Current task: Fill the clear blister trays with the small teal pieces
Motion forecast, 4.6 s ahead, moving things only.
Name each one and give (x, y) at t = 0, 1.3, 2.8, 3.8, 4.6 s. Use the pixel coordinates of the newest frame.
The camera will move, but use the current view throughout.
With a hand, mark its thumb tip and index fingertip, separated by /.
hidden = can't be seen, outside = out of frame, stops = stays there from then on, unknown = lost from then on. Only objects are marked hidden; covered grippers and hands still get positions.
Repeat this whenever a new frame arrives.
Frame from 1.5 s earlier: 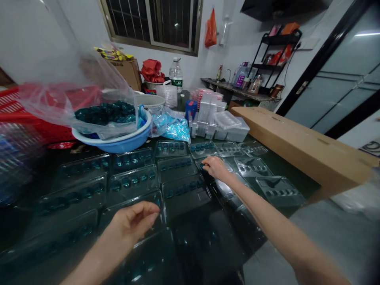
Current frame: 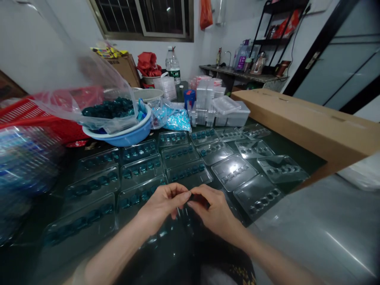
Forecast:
small teal piece: (191, 197) (213, 161) (207, 149) stops
small teal piece: hidden hidden (197, 199) (200, 201) (203, 183)
left hand: (189, 193)/(190, 199) (198, 171)/(199, 173) (196, 204)/(197, 209) (202, 205)/(199, 206) (204, 177)/(203, 179)
right hand: (192, 203)/(189, 199) (213, 161)/(212, 158) (206, 206)/(199, 194) (202, 201)/(203, 208) (209, 189)/(207, 186)

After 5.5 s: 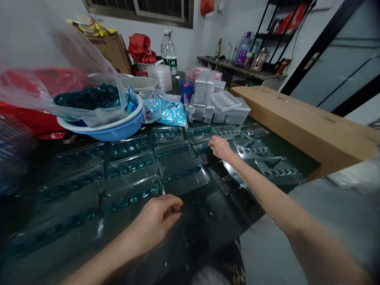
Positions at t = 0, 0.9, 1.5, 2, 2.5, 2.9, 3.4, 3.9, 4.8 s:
small teal piece: hidden (196, 213) (222, 202) (238, 195) (215, 214) (200, 200) (210, 186) (211, 162) (216, 162)
left hand: (179, 215)/(184, 214) (194, 207)/(195, 211) (163, 107)/(162, 103) (208, 155)/(209, 153) (202, 216)/(205, 209) (199, 191)/(199, 197) (208, 182)/(202, 194) (210, 164)/(208, 159) (211, 169)/(213, 167)
right hand: (212, 149)/(209, 149) (200, 217)/(197, 216) unknown

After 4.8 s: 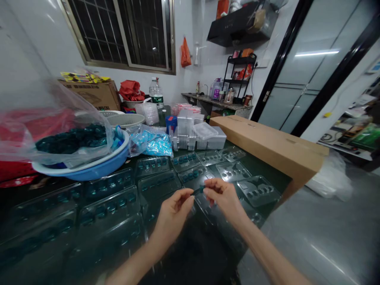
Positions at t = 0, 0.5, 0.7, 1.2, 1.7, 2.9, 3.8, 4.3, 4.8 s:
small teal piece: (199, 190) (201, 171) stops
small teal piece: hidden hidden hidden (173, 238) (181, 229) (192, 225) (214, 228) (223, 229) (195, 246)
left hand: (194, 199)/(196, 195) (166, 229)/(167, 237) (167, 235)/(173, 235) (174, 242)/(180, 237) (178, 218)/(181, 223) (185, 215)/(191, 226) (181, 199)/(181, 204) unknown
right hand: (205, 188)/(204, 183) (200, 169)/(200, 167) (198, 171)/(200, 168) (195, 194)/(192, 186) (187, 234)/(184, 228) (197, 235)/(195, 223) unknown

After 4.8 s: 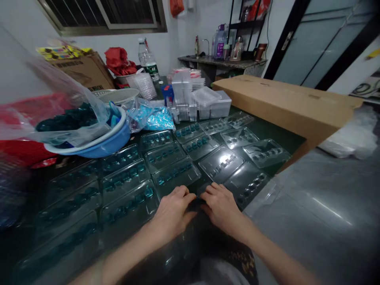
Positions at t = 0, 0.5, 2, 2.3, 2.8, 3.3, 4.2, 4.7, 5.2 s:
small teal piece: (199, 201) (203, 188) (194, 181) (209, 132) (207, 135) (207, 137) stops
left hand: (195, 210)/(198, 199) (198, 195)/(205, 189) (194, 182)/(196, 182) (180, 170)/(183, 167) (166, 177)/(169, 174) (167, 180)/(171, 178) unknown
right hand: (205, 203)/(203, 203) (208, 186)/(203, 183) (198, 187)/(197, 184) (209, 135)/(208, 134) (206, 134)/(207, 133) (206, 135)/(209, 135) (208, 138)/(209, 135) (200, 194)/(194, 189) (197, 200)/(195, 196)

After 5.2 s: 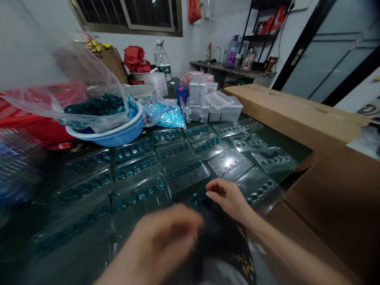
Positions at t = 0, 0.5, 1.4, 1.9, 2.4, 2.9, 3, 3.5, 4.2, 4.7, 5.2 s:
small teal piece: (206, 191) (200, 202) (212, 189) (228, 167) (221, 172) stops
small teal piece: hidden hidden hidden hidden hidden (198, 195) (201, 195) (200, 189) (200, 188) (210, 181) (205, 184)
left hand: (183, 213)/(187, 201) (203, 210)/(205, 201) (213, 182)/(209, 190) (212, 175)/(211, 172) (194, 194)/(197, 191) (195, 200)/(201, 196) (195, 199)/(200, 198) (196, 193)/(198, 195) (201, 193)/(203, 192) (197, 196)/(204, 186) (204, 190)/(209, 184)
right hand: (209, 194)/(207, 191) (205, 203)/(206, 203) (218, 199)/(212, 190) (232, 169)/(229, 168) (222, 172)/(225, 173) (215, 187)/(211, 179) (209, 196)/(203, 188) (203, 192)/(198, 184) (204, 192)/(200, 189) (216, 180)/(212, 179) (208, 185)/(205, 190)

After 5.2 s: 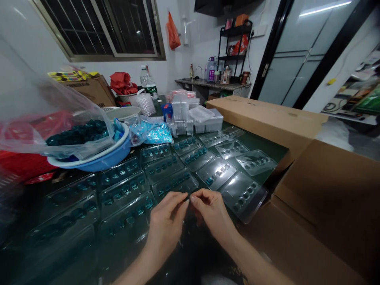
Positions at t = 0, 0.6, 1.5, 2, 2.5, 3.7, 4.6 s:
small teal piece: (189, 197) (192, 206) (205, 194) (213, 177) stops
small teal piece: hidden hidden hidden hidden (178, 219) (181, 204) (182, 208)
left hand: (187, 203)/(192, 197) (193, 207)/(189, 200) (200, 199)/(201, 197) (171, 203)/(172, 202) (177, 220)/(180, 220) (176, 207)/(180, 204) (179, 209)/(181, 208)
right hand: (192, 197)/(190, 202) (196, 206)/(196, 210) (210, 196)/(210, 193) (214, 177)/(214, 177) (209, 186)/(205, 177) (185, 208)/(186, 200) (185, 218)/(187, 204)

